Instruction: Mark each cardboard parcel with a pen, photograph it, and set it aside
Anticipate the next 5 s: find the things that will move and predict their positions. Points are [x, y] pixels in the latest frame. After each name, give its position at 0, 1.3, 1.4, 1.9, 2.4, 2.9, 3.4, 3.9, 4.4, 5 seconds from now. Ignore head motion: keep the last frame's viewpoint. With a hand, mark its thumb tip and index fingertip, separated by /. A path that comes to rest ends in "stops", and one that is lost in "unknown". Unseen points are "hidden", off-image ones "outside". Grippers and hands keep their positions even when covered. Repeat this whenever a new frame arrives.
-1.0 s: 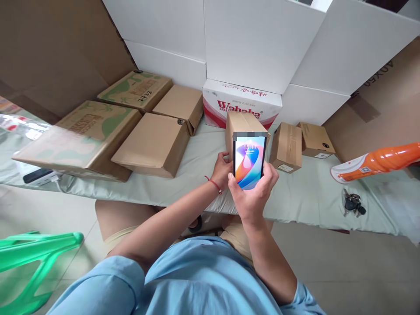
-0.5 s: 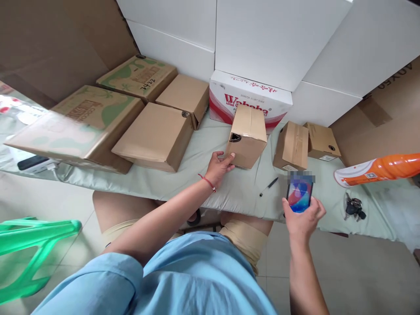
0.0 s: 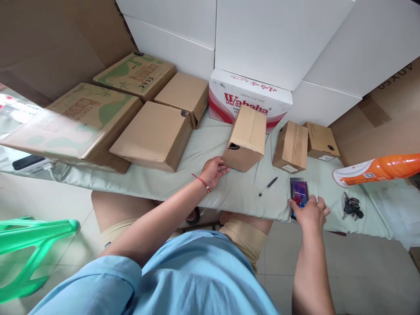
large plain cardboard parcel: [245, 139] [168, 79] stops
long taped cardboard parcel: [291, 147] [291, 147] [291, 147] [290, 144] [306, 154] [217, 193] [227, 181] [238, 182] [219, 197] [235, 184]
left hand: [225, 160]/[224, 159] [144, 140]/[136, 130] unknown
right hand: [291, 195]/[309, 193] [191, 122]/[189, 124] [188, 142]/[189, 142] [280, 155]/[305, 154] [311, 179]/[317, 171] [260, 187]/[244, 188] [267, 185]/[260, 182] [275, 196]/[282, 173] [252, 216]/[253, 202] [284, 196]/[278, 191]

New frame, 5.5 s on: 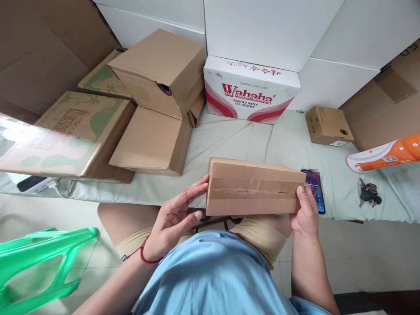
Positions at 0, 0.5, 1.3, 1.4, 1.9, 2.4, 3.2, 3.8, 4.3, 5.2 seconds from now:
pen: [279, 179] [279, 179] [279, 179] [279, 179] [279, 179] [279, 179] [268, 176] [304, 154] [245, 138] [242, 143]
long taped cardboard parcel: [255, 187] [246, 187] [228, 201] [229, 197] [236, 180] [229, 178] [230, 187] [231, 190] [232, 179] [227, 178]
left hand: [202, 209]/[206, 185] [185, 185]/[194, 178] [165, 176]/[181, 178] [170, 177]/[182, 178] [219, 189]/[215, 192] [222, 192]/[211, 183] [216, 203]/[224, 207] [210, 210]/[203, 202] [258, 216]/[253, 182] [257, 211]/[247, 178]
right hand: [299, 186]/[294, 184] [295, 203]/[294, 181] [269, 234]/[266, 204] [274, 218]/[270, 198] [269, 231]/[259, 229] [263, 192]/[256, 190] [277, 180]/[273, 183] [301, 146]/[299, 150] [234, 135]/[233, 134] [230, 141]/[229, 146]

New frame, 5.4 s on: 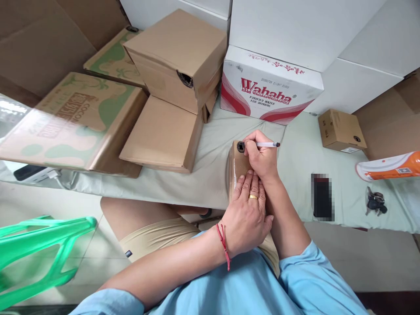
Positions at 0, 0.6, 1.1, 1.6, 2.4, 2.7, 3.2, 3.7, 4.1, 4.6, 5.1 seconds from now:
pen: [263, 145] [265, 147] [269, 147] [272, 146] [264, 145] [265, 144] [266, 145] [268, 147] [274, 150] [292, 167] [309, 180]
long taped cardboard parcel: [240, 179] [240, 180] [240, 181] [240, 181] [240, 180] [240, 180] [240, 181] [240, 181] [244, 182] [249, 184] [254, 184]
right hand: [249, 142]/[247, 148] [249, 144]/[248, 152] [252, 144]/[252, 154] [256, 142]/[255, 151] [249, 142]/[247, 148] [251, 141]/[249, 146] [251, 140]/[249, 146] [254, 141]/[254, 148] [254, 142]/[255, 152] [281, 160]/[277, 161] [308, 197]/[329, 195]

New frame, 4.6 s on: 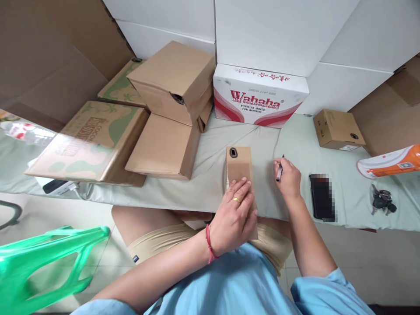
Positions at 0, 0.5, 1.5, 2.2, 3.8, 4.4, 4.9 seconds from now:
black smartphone: [322, 197] [320, 194] [318, 191] [257, 159] [323, 200] stops
pen: [280, 169] [297, 178] stops
long taped cardboard parcel: [240, 187] [245, 188] [255, 177] [256, 197] [209, 182] [120, 149] [120, 149]
left hand: [255, 211]/[256, 193] [247, 228]/[260, 201] [263, 218]/[269, 191] [266, 216]/[271, 194] [209, 216]/[195, 189] unknown
right hand: [275, 163]/[272, 164] [308, 198]/[331, 194] [308, 194]/[321, 190] [244, 170]/[261, 155] [237, 232]/[238, 190] [236, 200]/[231, 178] [336, 136]/[352, 134]

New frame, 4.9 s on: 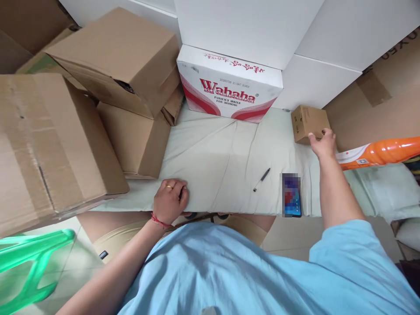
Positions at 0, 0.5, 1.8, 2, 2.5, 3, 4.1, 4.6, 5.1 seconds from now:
small flat cardboard parcel: [311, 124] [309, 126] [220, 165] [218, 171] [218, 182] [231, 181] [222, 190] [223, 187] [242, 184]
left hand: [185, 187]/[188, 186] [184, 188]/[187, 187] [198, 206]/[205, 186] [201, 209]/[207, 203] [197, 193]/[193, 193] [202, 202]/[189, 181] [185, 195]/[179, 189] [190, 197]/[183, 180] [204, 208]/[200, 186]
right hand: [309, 133]/[323, 132] [294, 129]/[310, 134] [240, 193]/[247, 171] [246, 195]/[249, 175] [238, 224]/[240, 198] [253, 196]/[256, 179] [258, 206]/[256, 182] [258, 209]/[255, 178] [259, 202]/[260, 182]

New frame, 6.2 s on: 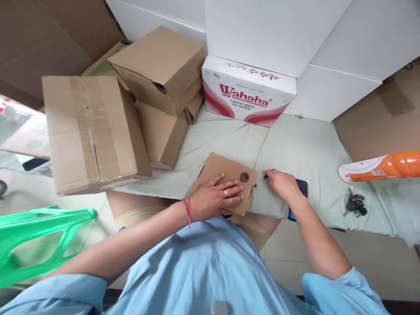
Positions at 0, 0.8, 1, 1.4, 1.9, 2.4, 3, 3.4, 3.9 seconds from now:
pen: [264, 178] [261, 173] [257, 174] [255, 174] [257, 177] [256, 173] [260, 174] [261, 175] [262, 182]
left hand: [227, 209]/[245, 202] [236, 202]/[243, 180] stops
right hand: [269, 177]/[265, 177] [250, 166]/[249, 167] [248, 166]/[247, 167] [246, 167]/[246, 169] [248, 171]/[247, 175] [246, 167]/[246, 169] [252, 167]/[251, 169] [253, 170]/[253, 172] [252, 171]/[251, 173]

